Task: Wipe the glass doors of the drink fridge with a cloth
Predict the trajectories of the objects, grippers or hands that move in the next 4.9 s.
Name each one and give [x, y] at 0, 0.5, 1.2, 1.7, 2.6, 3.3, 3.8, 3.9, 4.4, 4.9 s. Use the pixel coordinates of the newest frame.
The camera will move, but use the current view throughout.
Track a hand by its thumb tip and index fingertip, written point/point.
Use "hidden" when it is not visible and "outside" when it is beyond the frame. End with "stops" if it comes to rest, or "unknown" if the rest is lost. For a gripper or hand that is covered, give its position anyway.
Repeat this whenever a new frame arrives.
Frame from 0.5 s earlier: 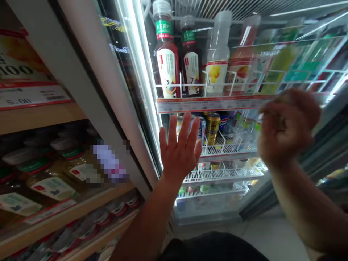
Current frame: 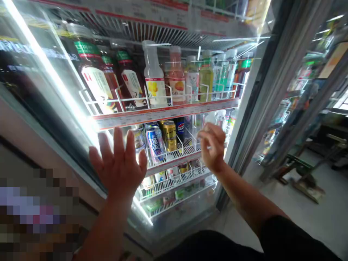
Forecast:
crumpled pale cloth: [207, 132] [178, 145] [155, 147] [173, 147] [169, 165] [163, 151] [190, 147] [194, 146] [210, 146] [142, 122]
left hand: [144, 152]/[131, 134] [143, 152]/[131, 134] [155, 164]/[145, 146] [184, 162]/[188, 151] [175, 169]/[166, 157] [171, 158]/[176, 146] [216, 157]/[221, 148] [197, 156]/[204, 145] [208, 155]/[219, 147] [151, 132]/[148, 115]
right hand: [207, 135]/[201, 130] [182, 148]/[173, 146] [164, 155]/[153, 140] [224, 139]/[236, 124] [225, 144]/[236, 131] [224, 144]/[235, 132] [224, 145]/[234, 132] [224, 145]/[234, 132] [225, 145]/[236, 132] [232, 138]/[238, 127]

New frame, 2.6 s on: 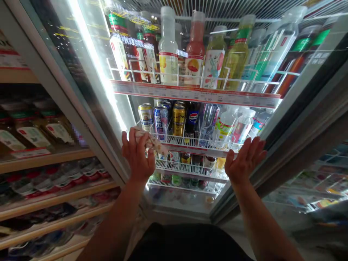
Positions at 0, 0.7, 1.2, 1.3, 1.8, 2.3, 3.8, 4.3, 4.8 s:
crumpled pale cloth: [148, 141] [143, 125] [176, 134] [182, 136] [199, 143] [122, 88] [174, 147] [130, 133] [134, 134]
left hand: [153, 148]/[149, 133] [154, 136]/[154, 125] [205, 160]/[216, 154] [181, 147]/[192, 139] [194, 152]/[208, 148] [131, 101]/[130, 83] [175, 156]/[185, 152] [141, 147]/[141, 136] [139, 145]/[144, 136]
right hand: [229, 152]/[249, 141] [229, 153]/[248, 142] [228, 153]/[247, 142] [228, 153]/[247, 142] [229, 153]/[248, 142] [239, 149]/[251, 136] unknown

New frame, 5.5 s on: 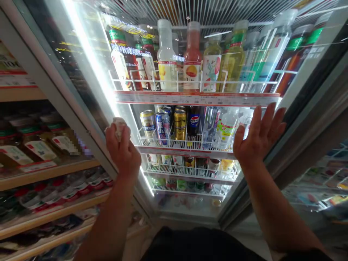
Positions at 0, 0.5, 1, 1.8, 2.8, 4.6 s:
crumpled pale cloth: [118, 127] [161, 114] [185, 126] [118, 36] [171, 39] [122, 1]
left hand: [130, 139]/[128, 128] [158, 128]/[169, 120] [177, 139]/[194, 132] [135, 67]/[145, 42] [166, 66]/[186, 49] [136, 30]/[145, 0]

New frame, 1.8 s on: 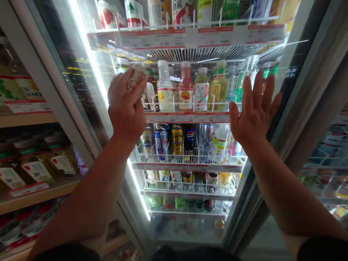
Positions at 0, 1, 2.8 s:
crumpled pale cloth: [129, 78] [169, 78] [135, 58]
left hand: [141, 97]/[150, 81] [165, 96]/[180, 85] [143, 73]/[151, 56]
right hand: [230, 104]/[245, 77] [237, 98]/[247, 77] [246, 43]/[253, 15]

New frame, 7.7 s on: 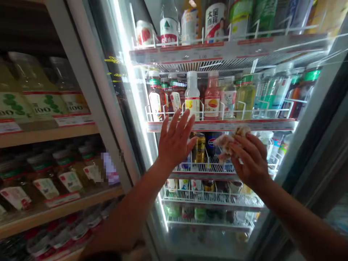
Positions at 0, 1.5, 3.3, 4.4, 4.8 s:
crumpled pale cloth: [229, 144] [247, 132] [224, 142] [212, 165] [207, 171]
left hand: [200, 139]/[200, 119] [200, 140]/[198, 118] [196, 143]/[201, 120] [185, 163]/[181, 150] [185, 164]/[181, 150]
right hand: [234, 149]/[236, 138] [240, 135]/[247, 124] [218, 152]/[221, 139] [221, 169]/[219, 155] [217, 173]/[211, 159]

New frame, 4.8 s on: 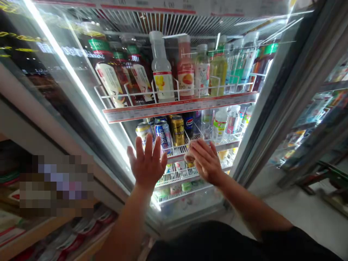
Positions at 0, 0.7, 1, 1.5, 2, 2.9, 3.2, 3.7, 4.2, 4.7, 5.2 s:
crumpled pale cloth: [191, 153] [212, 130] [215, 127] [218, 122] [225, 119] [235, 127] [210, 146] [197, 140] [202, 121] [215, 101] [187, 112]
left hand: [167, 152]/[160, 139] [167, 152]/[160, 138] [166, 152]/[159, 137] [166, 152]/[160, 138] [166, 152]/[160, 138] [165, 160]/[157, 146] [166, 163]/[159, 152] [166, 163]/[159, 152] [166, 163]/[159, 151] [158, 154]/[150, 139] [154, 131]/[142, 109]
right hand: [200, 152]/[194, 141] [210, 138]/[213, 127] [216, 136]/[215, 126] [212, 133]/[214, 123] [217, 130]/[221, 118] [226, 135]/[236, 122] [211, 148]/[211, 140] [199, 150]/[195, 143] [199, 136]/[198, 126] [206, 115]/[204, 96] [200, 114]/[191, 97]

